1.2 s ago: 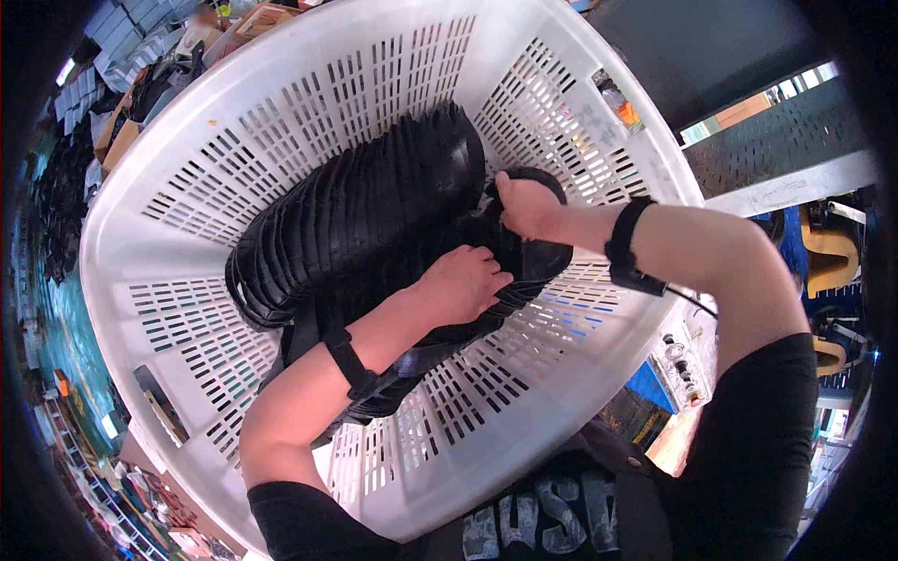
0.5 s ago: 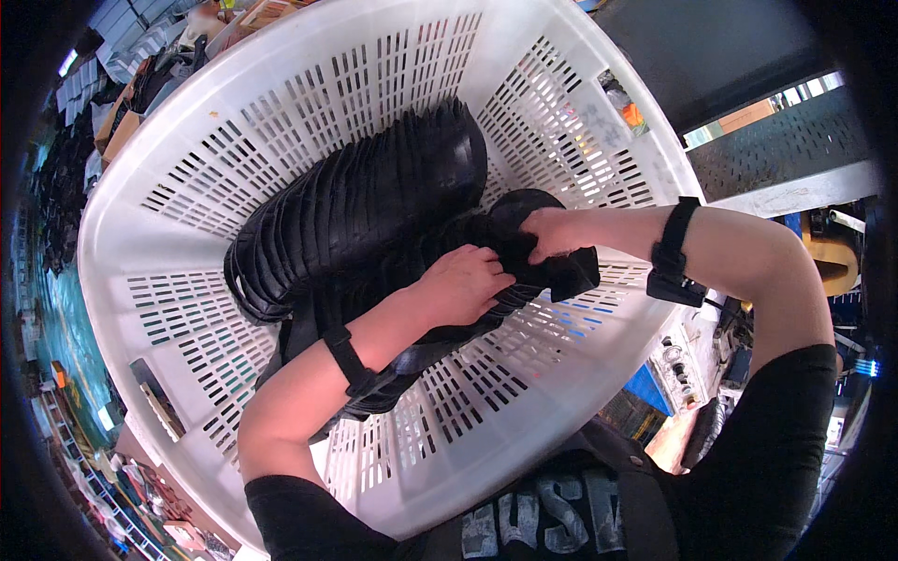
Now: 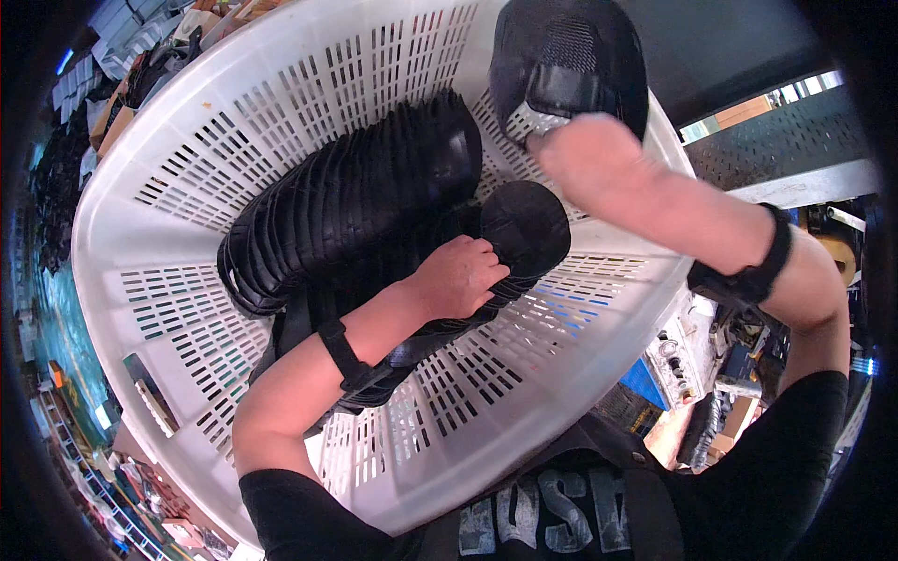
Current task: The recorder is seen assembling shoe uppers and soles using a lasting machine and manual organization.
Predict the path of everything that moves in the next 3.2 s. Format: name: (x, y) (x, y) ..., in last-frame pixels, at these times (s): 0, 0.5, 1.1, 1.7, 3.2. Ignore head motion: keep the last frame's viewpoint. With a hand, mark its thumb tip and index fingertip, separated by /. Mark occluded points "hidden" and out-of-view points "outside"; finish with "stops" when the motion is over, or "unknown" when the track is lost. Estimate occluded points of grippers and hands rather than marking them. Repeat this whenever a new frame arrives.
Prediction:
single black shoe upper: (567, 77) (526, 205) hidden hidden hidden
long stack of black shoe uppers: hidden hidden hidden (721, 480) (719, 455)
left hand: (487, 298)/(505, 275) (478, 290)/(493, 273) (507, 298)/(516, 277) (739, 288)/(740, 275) (688, 411)/(685, 395)
right hand: (566, 167)/(562, 162) (497, 255)/(488, 257) (679, 291)/(650, 267) (645, 492)/(643, 480) (694, 464)/(691, 461)

